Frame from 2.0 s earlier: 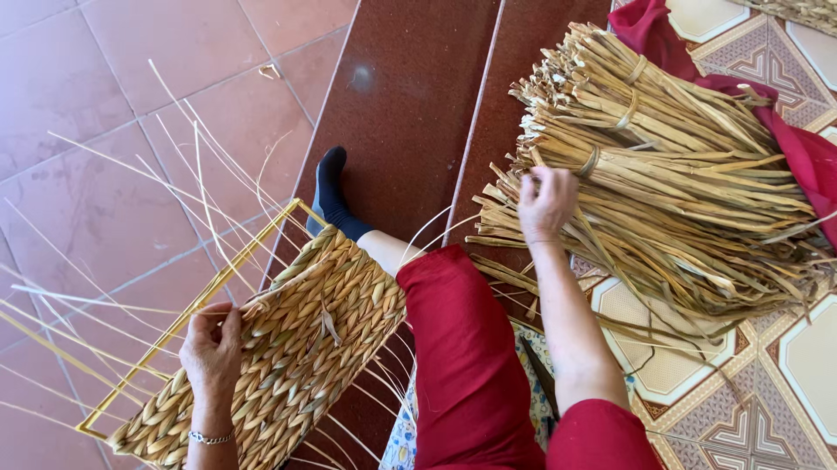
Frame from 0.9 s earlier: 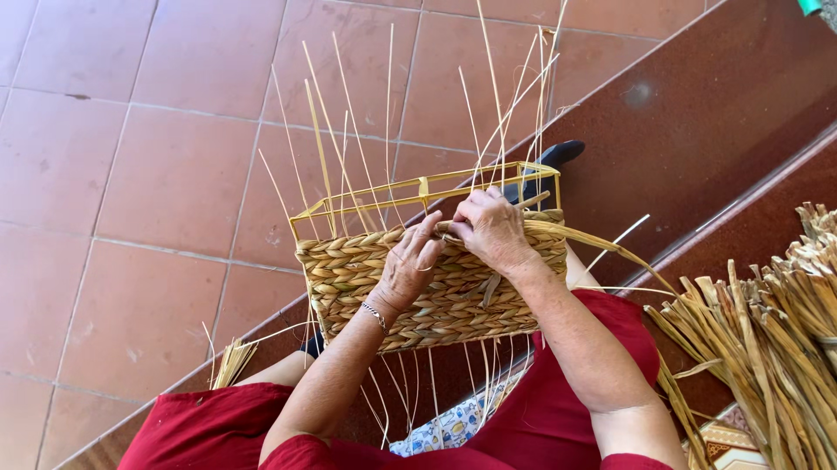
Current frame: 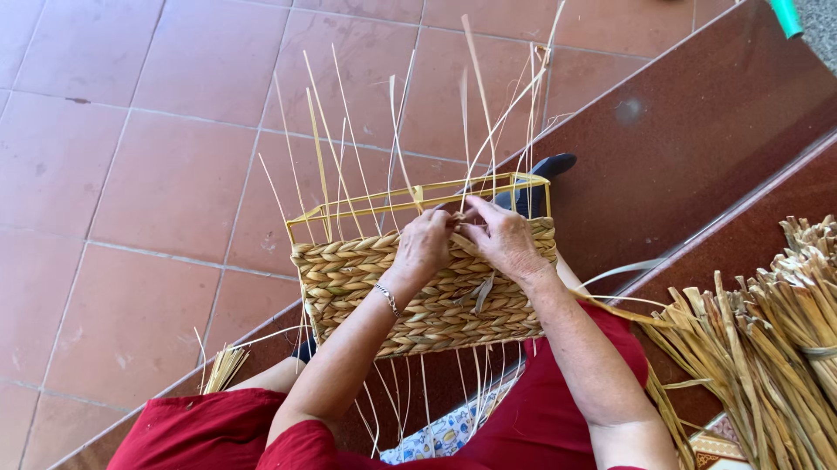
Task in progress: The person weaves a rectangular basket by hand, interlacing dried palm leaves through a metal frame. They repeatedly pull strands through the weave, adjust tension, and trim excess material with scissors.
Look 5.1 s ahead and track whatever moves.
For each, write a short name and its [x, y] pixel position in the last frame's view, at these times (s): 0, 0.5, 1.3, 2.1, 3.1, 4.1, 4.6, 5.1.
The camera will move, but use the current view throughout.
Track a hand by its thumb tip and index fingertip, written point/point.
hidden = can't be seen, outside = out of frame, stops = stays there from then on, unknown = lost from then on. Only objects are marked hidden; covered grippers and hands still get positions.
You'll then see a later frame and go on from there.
rectangular woven basket with yellow metal frame: [421, 274] [422, 268] [423, 269] [421, 276] [437, 267] [434, 267] [430, 265] [425, 268]
long dried palm leaf strand: [602, 307] [597, 301] [620, 307] [585, 317] [562, 337] [521, 290] [480, 242] [486, 249]
long dried palm leaf strand: hidden hidden hidden hidden hidden [638, 253] [621, 275] [607, 271]
left hand: [443, 228]/[442, 223] [456, 232]/[455, 224] [456, 212]/[447, 211] [462, 216]/[457, 219] [466, 218]/[461, 217] [460, 244]/[462, 238] [463, 212]/[455, 180] [456, 218]/[464, 213]
right hand: [464, 228]/[467, 200] [469, 216]/[469, 211] [472, 225]/[479, 229] [635, 362]/[634, 359] [661, 312]/[663, 312] [474, 227]/[478, 221] [477, 249]/[490, 225] [497, 264]/[500, 242]

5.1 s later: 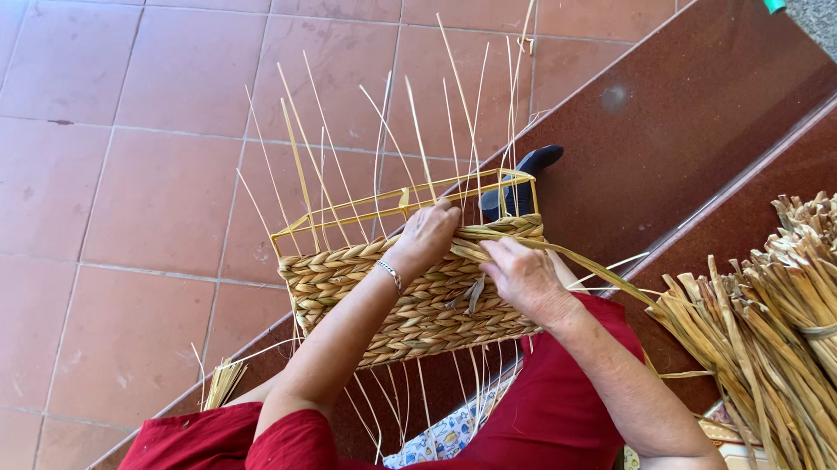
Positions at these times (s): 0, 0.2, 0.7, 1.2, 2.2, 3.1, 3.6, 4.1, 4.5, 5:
rectangular woven basket with yellow metal frame: [413, 277] [413, 276] [416, 277] [416, 280] [414, 277] [412, 289] [418, 299] [425, 288] [422, 287] [416, 293]
long dried palm leaf strand: [473, 253] [487, 255] [524, 260] [497, 257] hidden hidden hidden hidden hidden hidden
long dried palm leaf strand: [595, 268] [595, 268] [619, 187] [592, 202] [589, 243] [617, 200] [581, 225] [658, 223] [651, 272] [649, 226]
left hand: [442, 224]/[449, 218] [444, 231]/[467, 212] [478, 238]/[461, 230] [453, 234]/[458, 210] [466, 217]/[454, 207] [476, 248]/[478, 229] [496, 225]/[491, 221] [489, 226]/[482, 224] [487, 220]/[483, 218] [492, 241]/[501, 218]
right hand: [484, 268]/[486, 245] [490, 237]/[493, 225] [482, 211]/[489, 208] [464, 217]/[487, 211] [490, 248]/[509, 238] [502, 197]/[504, 194] [593, 226]/[601, 227] [503, 227]/[523, 215] [516, 268]/[535, 248] [540, 238]/[547, 234]

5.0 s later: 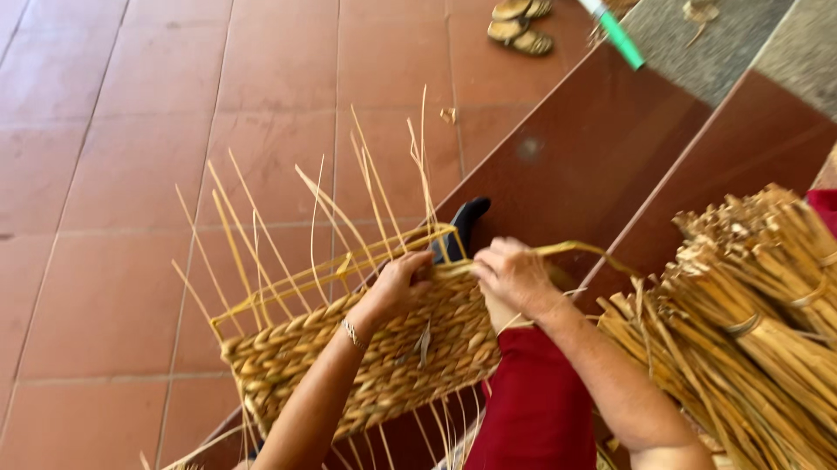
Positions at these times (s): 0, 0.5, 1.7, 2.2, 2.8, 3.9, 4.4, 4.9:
long dried palm leaf strand: [556, 248] [522, 259] [543, 244] [512, 250] [555, 261] [580, 269] [571, 275] [567, 245]
left hand: [427, 279]/[432, 257] [430, 260]/[422, 267] [434, 267]/[440, 248] [435, 264]/[439, 263] [437, 265]/[432, 264] [443, 278]/[455, 257] [451, 277]/[458, 262] [458, 287]/[456, 274]
right hand: [468, 271]/[474, 266] [460, 251]/[474, 250] [494, 252]/[502, 245] [503, 249]/[517, 243] [456, 271]/[473, 266] [640, 309]/[655, 304] [649, 322]/[655, 320] [715, 304]/[712, 301]

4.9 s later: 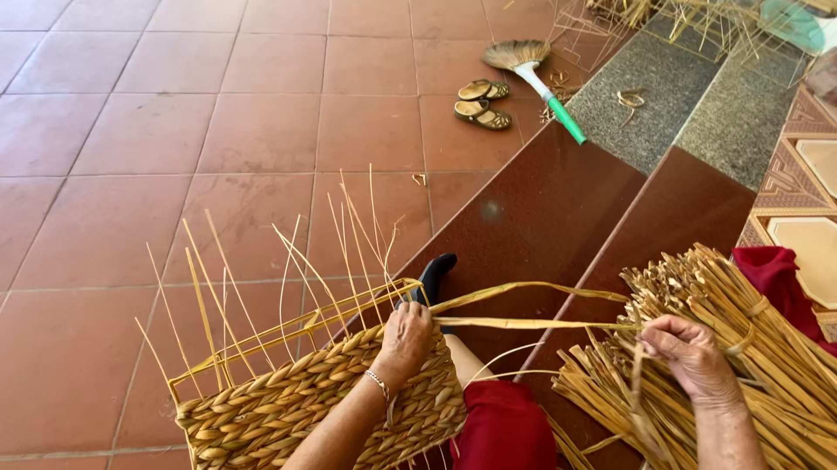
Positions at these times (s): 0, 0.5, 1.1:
rectangular woven basket with yellow metal frame: [320, 392] [303, 381] [303, 375]
long dried palm leaf strand: [523, 285] [430, 248] [419, 248]
left hand: [424, 328]/[423, 315] [389, 284]/[383, 273] [403, 314]/[402, 298]
right hand: [652, 335]/[650, 333] [520, 283]/[519, 283] [409, 283]/[407, 276]

